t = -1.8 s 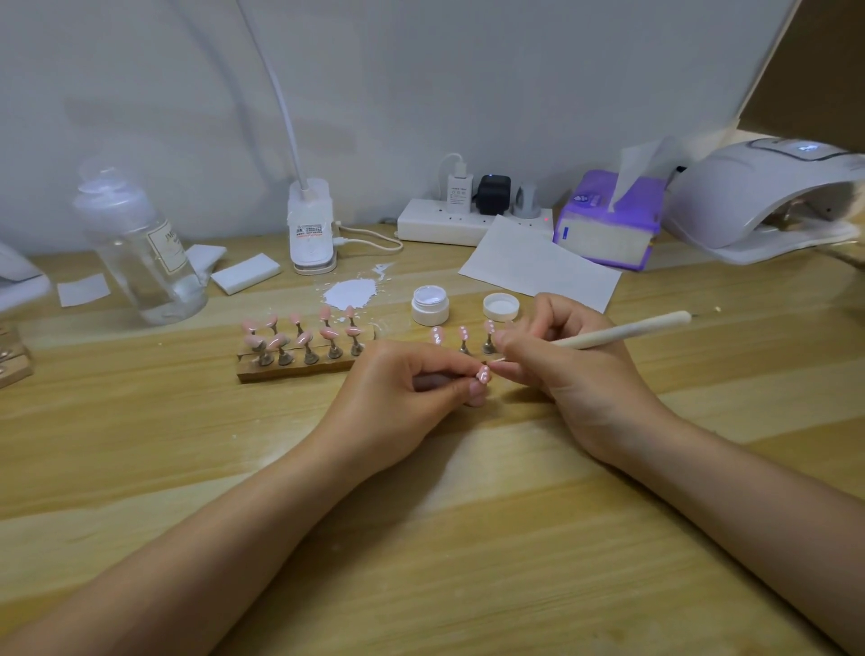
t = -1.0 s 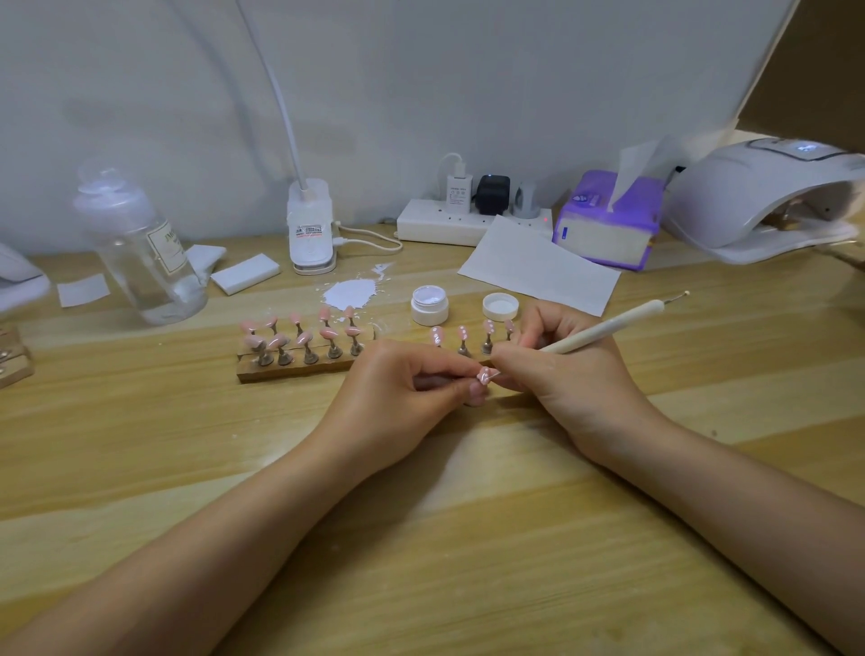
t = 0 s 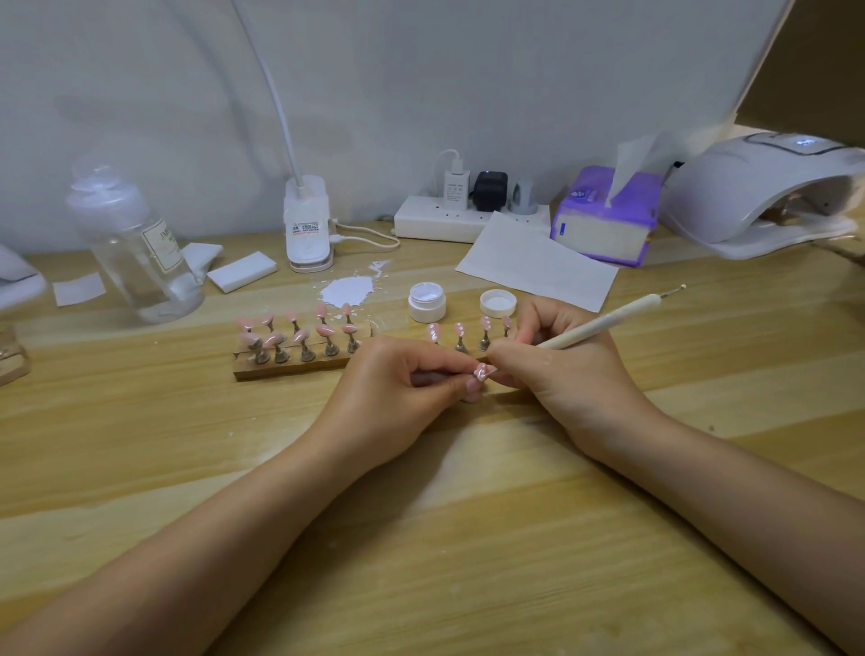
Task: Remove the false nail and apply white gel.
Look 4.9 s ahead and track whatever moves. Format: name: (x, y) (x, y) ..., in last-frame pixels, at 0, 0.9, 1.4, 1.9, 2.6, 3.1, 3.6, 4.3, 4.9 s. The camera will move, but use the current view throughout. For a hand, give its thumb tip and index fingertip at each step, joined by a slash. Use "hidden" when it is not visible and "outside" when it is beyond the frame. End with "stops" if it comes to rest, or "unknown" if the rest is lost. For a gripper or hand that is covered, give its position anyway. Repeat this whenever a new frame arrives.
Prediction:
white dotting tool: (591, 327) (591, 327) (595, 326) (593, 326) (594, 327) (597, 326) (595, 327) (597, 327) (658, 353)
right hand: (477, 352)/(526, 357) (476, 349)/(527, 357) (481, 327)/(534, 347) (482, 340)/(528, 352) (483, 339)/(528, 351) (480, 321)/(532, 342) (483, 332)/(529, 347) (483, 332)/(529, 347) (563, 254)/(511, 313)

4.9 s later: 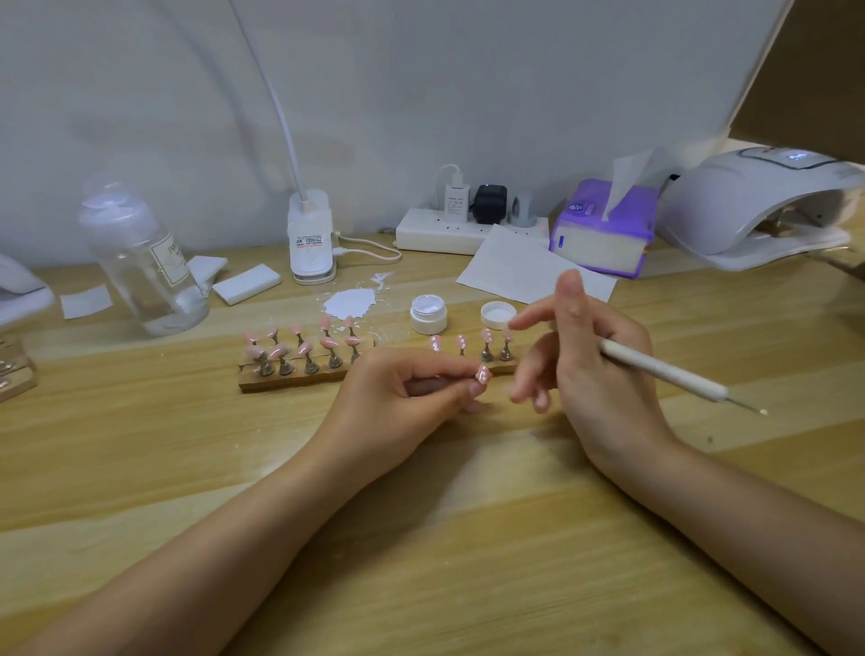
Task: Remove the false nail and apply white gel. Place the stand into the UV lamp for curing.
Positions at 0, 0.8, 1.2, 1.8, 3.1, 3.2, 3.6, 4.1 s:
white dotting tool: (654, 367) (566, 397) (626, 341) (623, 330) (590, 377) stops
dotted pink false nail on metal peg: (482, 376) (475, 360) (547, 316) (534, 336) (535, 330) (550, 309) (840, 223) hidden
wooden stand with dotted nails: (480, 365) (480, 365) (480, 365) (480, 365) (488, 358) (505, 335) (783, 227) outside
left hand: (479, 386)/(495, 377) (485, 380)/(493, 356) (477, 352)/(490, 374) (473, 352)/(483, 380) (475, 336)/(465, 404) (475, 343)/(468, 407) (489, 351)/(507, 387) (682, 298)/(711, 286)
right hand: (562, 271)/(511, 327) (468, 370)/(506, 349) (541, 316)/(571, 300) (545, 338)/(562, 304) (526, 347)/(515, 325) (544, 328)/(536, 306) (815, 255)/(813, 238) outside

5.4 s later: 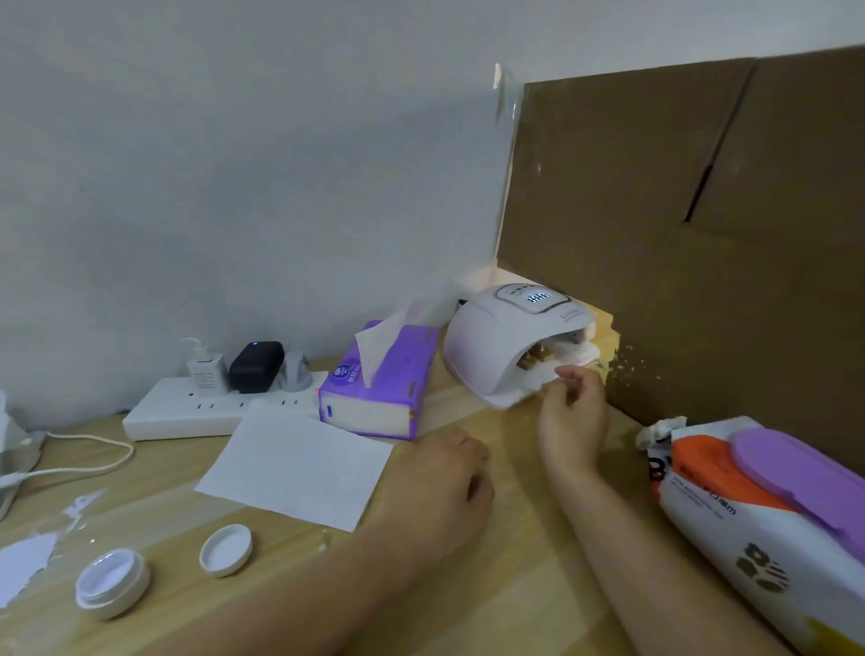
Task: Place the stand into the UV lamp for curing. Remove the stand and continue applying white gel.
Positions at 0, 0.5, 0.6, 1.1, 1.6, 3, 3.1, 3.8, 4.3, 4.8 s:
white dotting tool: (324, 544) (324, 544) (324, 544) (324, 544) (324, 544) (324, 544) (324, 544) (324, 544) (345, 607) (331, 482)
left hand: (488, 465)/(487, 456) (515, 292)/(513, 287) (516, 295)/(516, 285) (534, 271)/(522, 244) (16, 510)/(103, 499) outside outside outside outside outside
right hand: (562, 384)/(553, 369) (517, 389)/(498, 392) (516, 391)/(496, 394) (505, 396)/(487, 404) (504, 400)/(488, 408) outside outside outside/(206, 628) outside (222, 495)/(208, 547)

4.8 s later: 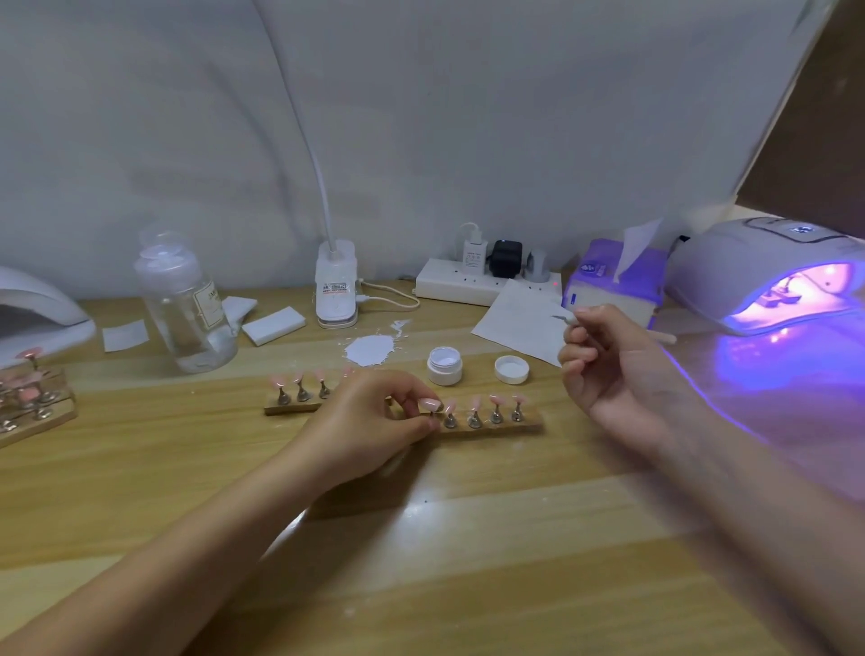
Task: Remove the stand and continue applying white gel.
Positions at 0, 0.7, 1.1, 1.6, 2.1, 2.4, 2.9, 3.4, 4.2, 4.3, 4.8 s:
white dotting tool: (619, 329) (623, 371) (592, 308) (492, 299) (486, 306) (486, 305) (482, 304) (482, 300) (608, 392) (605, 391) (576, 371)
wooden stand with plain pink nails: (476, 427) (476, 427) (476, 427) (476, 427) (476, 427) (476, 427) (476, 427) (476, 427) (481, 427) (481, 428) (474, 407)
pink false nail on metal peg: (431, 404) (428, 391) (421, 387) (421, 392) (423, 395) (423, 394) (423, 393) (422, 391) (473, 452) (469, 450) (462, 427)
left hand: (441, 418)/(444, 410) (432, 401)/(434, 396) (435, 394)/(436, 395) (426, 403)/(431, 407) (430, 404)/(435, 406) (428, 404)/(435, 408) (429, 404)/(437, 407) (425, 403)/(437, 402) (483, 456)/(485, 468) (481, 454)/(486, 459) (458, 431)/(471, 443)
right hand: (562, 307)/(582, 322) (535, 321)/(552, 348) (501, 278)/(512, 306) (429, 321)/(458, 324) (433, 337)/(457, 335) (433, 337)/(456, 335) (432, 336)/(454, 335) (434, 328)/(454, 329) (525, 336)/(523, 393) (527, 336)/(522, 391) (505, 328)/(520, 377)

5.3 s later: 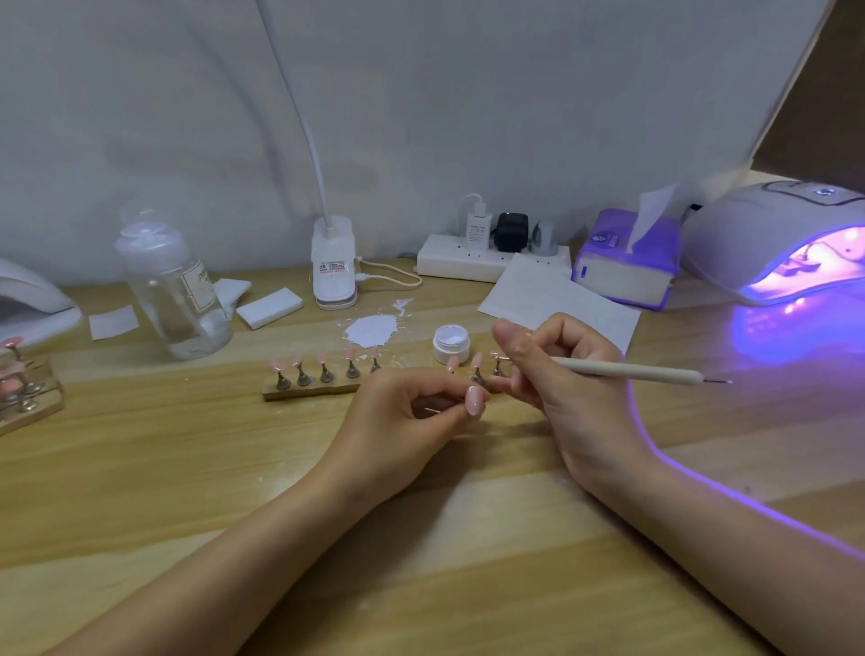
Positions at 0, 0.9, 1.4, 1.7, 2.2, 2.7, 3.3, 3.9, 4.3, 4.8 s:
white dotting tool: (615, 369) (589, 361) (585, 360) (584, 361) (583, 360) (585, 359) stops
left hand: (480, 406)/(487, 417) (486, 416)/(503, 415) stops
right hand: (504, 328)/(526, 361) (476, 355)/(526, 389) (472, 358)/(524, 389) (473, 359)/(522, 389) (473, 359)/(522, 389) (476, 362)/(522, 389) (476, 363)/(522, 389) (474, 360)/(522, 391) (476, 358)/(524, 388) (481, 358)/(529, 382)

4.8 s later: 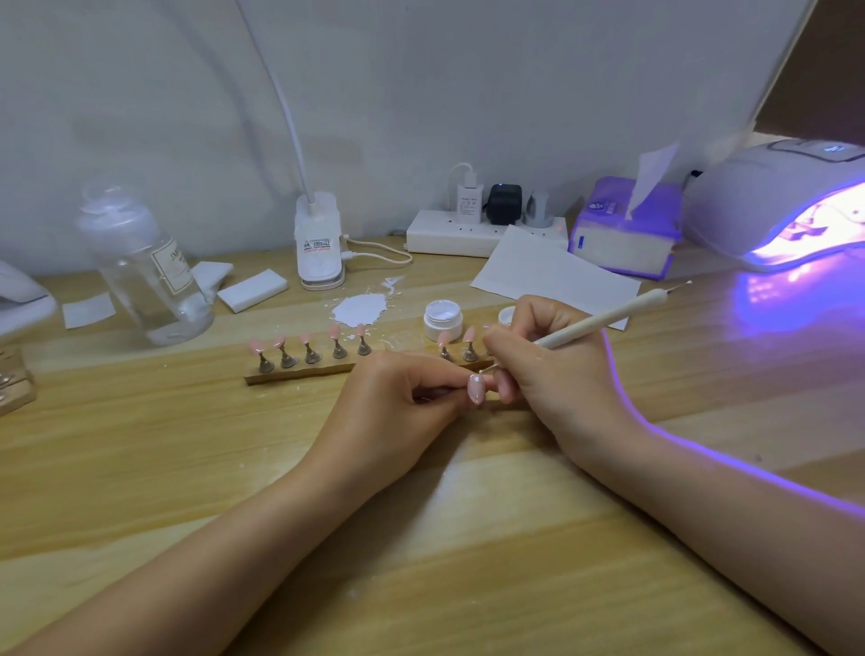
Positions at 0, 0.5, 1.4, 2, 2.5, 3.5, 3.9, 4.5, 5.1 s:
right hand: (473, 329)/(524, 352) (468, 330)/(519, 358) (472, 352)/(513, 373) (471, 348)/(513, 370) (472, 352)/(510, 375) (470, 346)/(507, 368) (468, 346)/(510, 367) (469, 334)/(518, 361) (471, 357)/(510, 381)

